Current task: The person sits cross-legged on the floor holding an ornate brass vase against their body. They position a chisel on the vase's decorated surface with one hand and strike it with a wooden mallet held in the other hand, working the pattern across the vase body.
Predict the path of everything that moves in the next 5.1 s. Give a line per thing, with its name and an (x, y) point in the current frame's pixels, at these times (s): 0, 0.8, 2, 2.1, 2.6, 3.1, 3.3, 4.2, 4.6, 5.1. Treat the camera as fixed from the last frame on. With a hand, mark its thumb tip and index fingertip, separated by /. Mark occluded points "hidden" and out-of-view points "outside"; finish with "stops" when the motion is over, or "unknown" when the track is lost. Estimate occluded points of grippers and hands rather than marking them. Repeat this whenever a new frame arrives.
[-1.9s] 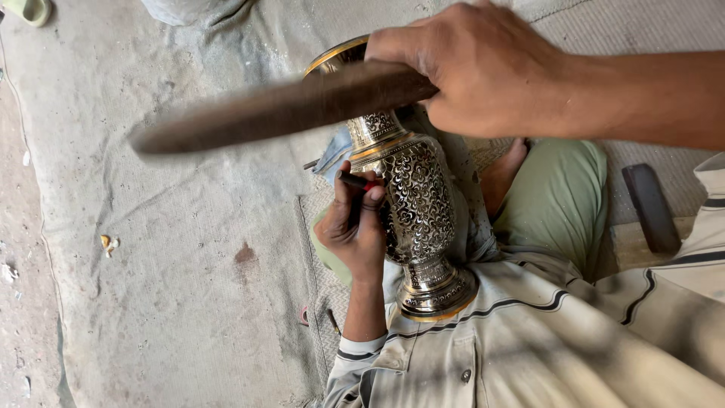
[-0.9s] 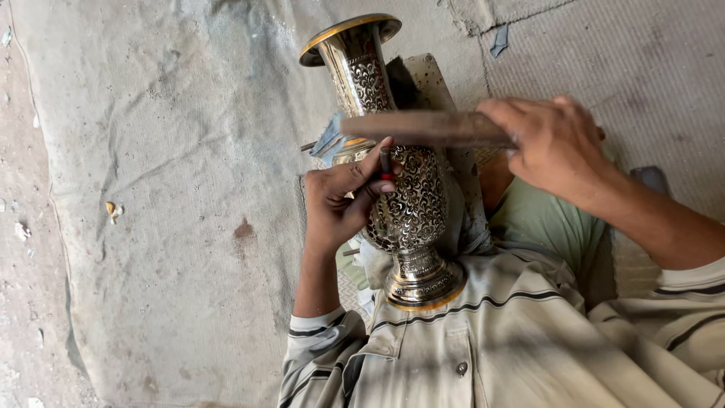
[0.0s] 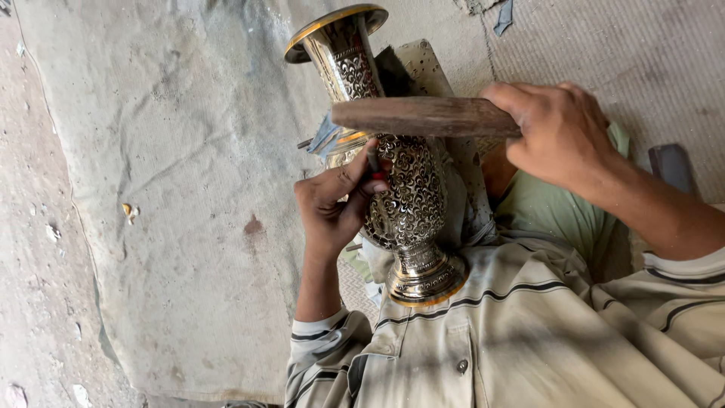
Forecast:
long wooden mallet stick: (453, 118) (439, 115) (466, 67) (485, 117) (509, 95) (547, 83) outside (530, 26) (499, 40) (478, 32)
small metal chisel with red band: (376, 169) (375, 178) (400, 176) (406, 176) (432, 162) (441, 159) (450, 147) (428, 139) (424, 147) (417, 146)
left hand: (377, 181)/(375, 141) (381, 186)/(371, 156) (407, 187)/(400, 151) (413, 187)/(407, 154) (439, 178)/(437, 144) (452, 170)/(438, 132) (460, 158)/(447, 121) (440, 147)/(414, 114) (432, 150)/(405, 120) (430, 150)/(407, 126)
right hand: (502, 120)/(483, 103) (494, 117)/(458, 88) (513, 120)/(497, 86) (524, 115)/(501, 89) (555, 100)/(541, 74) (606, 72)/(564, 54) (588, 64)/(564, 12) (557, 21)/outside (534, 19)/outside (540, 14)/outside

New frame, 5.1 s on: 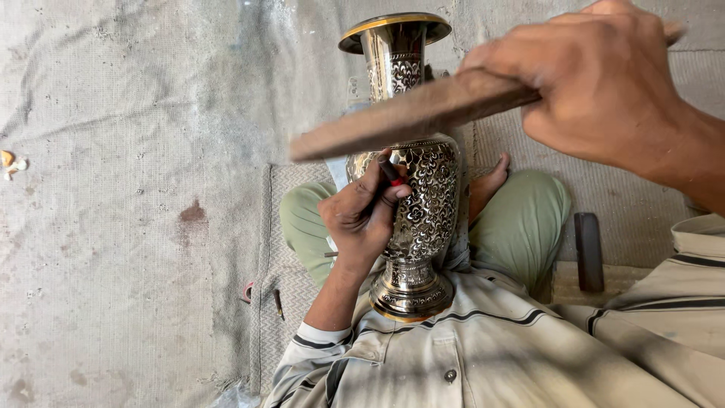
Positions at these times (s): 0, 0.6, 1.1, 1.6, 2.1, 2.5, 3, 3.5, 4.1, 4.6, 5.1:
long wooden mallet stick: (476, 94) (464, 107) (440, 102) (374, 89) (408, 135) (440, 133) (428, 114) (431, 111) (465, 77) (427, 82) (441, 108)
small metal chisel with red band: (393, 176) (386, 177) (382, 174) (349, 178) (345, 185) (355, 150) (360, 157) (353, 158) (345, 155) (336, 158) (336, 156)
left hand: (403, 182)/(390, 155) (391, 182)/(379, 150) (388, 183)/(378, 155) (362, 188)/(350, 160) (354, 191)/(344, 172) (361, 168)/(354, 121) (364, 172)/(364, 133) (359, 176)/(359, 141) (356, 174)/(346, 126) (346, 172)/(340, 136) (346, 171)/(337, 130)
right hand: (526, 97)/(479, 63) (498, 103)/(468, 73) (493, 112)/(467, 85) (437, 120)/(415, 94) (449, 124)/(434, 118) (455, 163)/(464, 143) (460, 122)/(439, 93) (469, 136)/(455, 106) (452, 124)/(446, 86) (461, 125)/(438, 89) (466, 120)/(444, 81)

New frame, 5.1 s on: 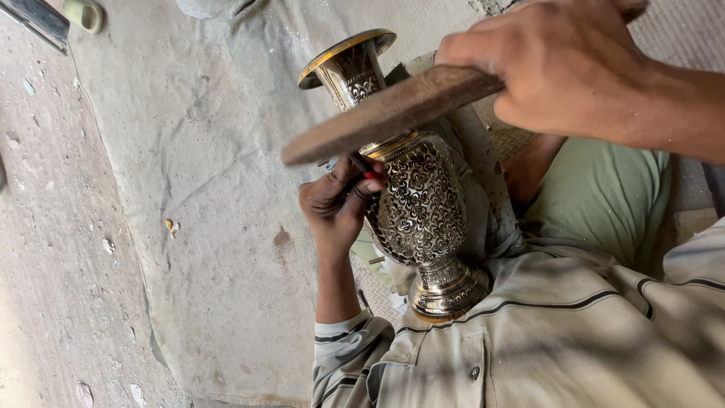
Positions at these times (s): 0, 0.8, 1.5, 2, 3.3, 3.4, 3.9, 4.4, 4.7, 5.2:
long wooden mallet stick: (453, 87) (427, 49) (466, 34) (445, 67) (433, 50) (440, 58) (419, 39) (449, 64) (450, 74) (441, 33)
right hand: (489, 88)/(446, 57) (506, 85)/(466, 60) (509, 54)/(482, 17) (487, 73)/(446, 48) (479, 62)/(452, 53) (480, 64)/(454, 51) (476, 72)/(454, 49) (490, 81)/(443, 60) (502, 76)/(452, 58) (481, 54)/(439, 11)

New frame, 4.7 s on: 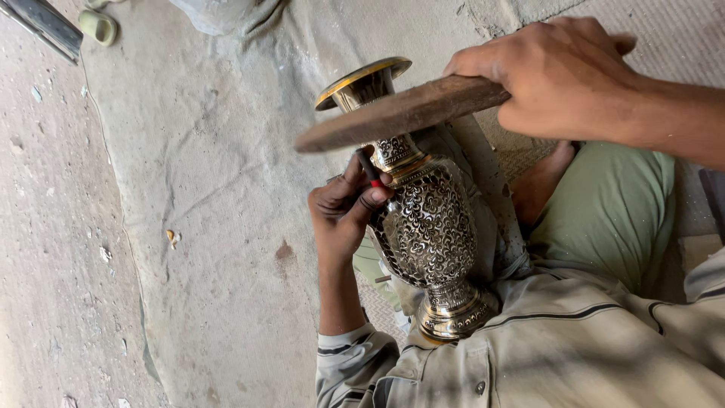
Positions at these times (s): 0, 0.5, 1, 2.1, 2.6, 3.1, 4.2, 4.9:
long wooden mallet stick: (459, 95) (453, 58) (412, 84) (422, 82) (435, 100) (469, 102) (482, 130) (488, 143)
small metal chisel with red band: (372, 175) (375, 180) (368, 188) (363, 191) (362, 191) (362, 190) (386, 186) (380, 179)
left hand: (384, 189)/(368, 150) (393, 195)/(366, 155) (385, 201)/(359, 166) (380, 205)/(357, 169) (376, 205)/(360, 171) (376, 205)/(358, 168) (393, 206)/(386, 167) (377, 190)/(375, 173)
right hand: (509, 99)/(461, 80) (491, 78)/(452, 38) (452, 102)/(434, 84) (473, 112)/(446, 79) (496, 113)/(457, 89) (515, 109)/(464, 84) (504, 143)/(484, 114) (525, 169)/(517, 138)

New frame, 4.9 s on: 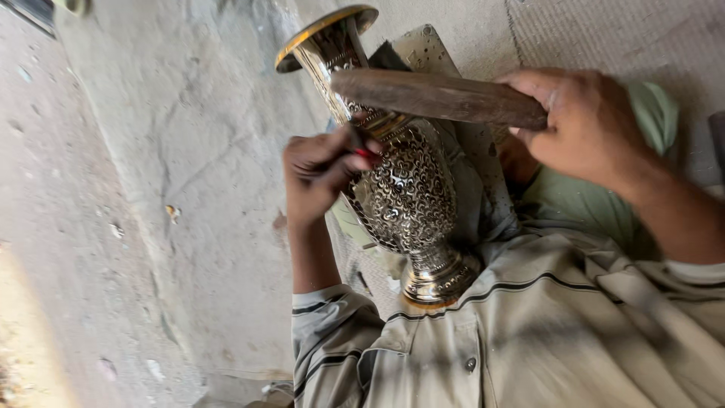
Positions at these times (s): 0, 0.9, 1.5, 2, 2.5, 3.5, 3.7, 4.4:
ornate brass vase: (393, 172) (381, 159) (366, 160) stops
long wooden mallet stick: (476, 102) (465, 96) (469, 94) (443, 51) (430, 81) (363, 78) (328, 70) (395, 76)
small metal chisel with red band: (360, 147) (286, 119) (374, 145) (371, 150) (356, 163) (361, 166) (356, 165) (365, 156)
left hand: (357, 159)/(354, 142) (297, 122)/(272, 102) (378, 165)/(362, 125) (374, 169)/(363, 130) (366, 172)/(342, 144) (369, 176)/(339, 149) (366, 172)/(332, 147) (375, 166)/(343, 136)
right hand: (515, 129)/(506, 95) (459, 170)/(457, 136) (503, 125)/(498, 87) (453, 85)/(436, 62) (497, 76)/(448, 61) (455, 59)/(399, 64) (452, 64)/(381, 57) (450, 45)/(398, 50)

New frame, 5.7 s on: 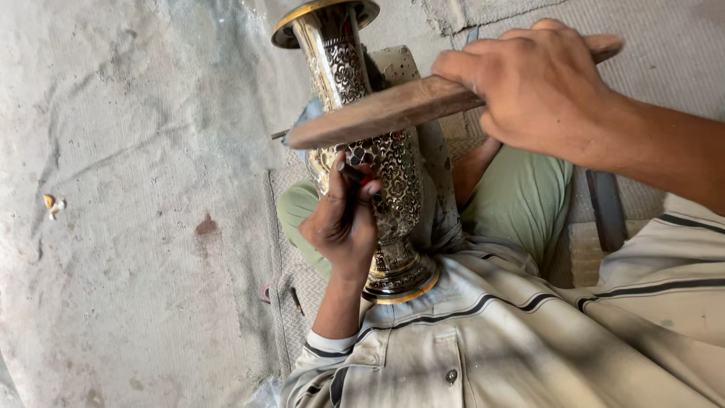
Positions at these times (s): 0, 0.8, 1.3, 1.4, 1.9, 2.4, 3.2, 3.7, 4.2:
long wooden mallet stick: (442, 96) (427, 39) (392, 87) (430, 92) (387, 95) (398, 97) (398, 109) (440, 107) (439, 94)
left hand: (364, 180)/(337, 152) (366, 181)/(336, 156) (365, 183)/(335, 156) (364, 183)/(331, 158) (367, 180)/(338, 156) (366, 182)/(341, 152) (361, 180)/(335, 158) (356, 184)/(333, 156) (361, 189)/(327, 167)
right hand: (490, 93)/(447, 73) (442, 76)/(427, 49) (469, 101)/(426, 79) (471, 92)/(423, 71) (467, 95)/(415, 67) (474, 110)/(423, 82) (455, 108)/(415, 86) (478, 108)/(448, 85) (466, 107)/(424, 63)

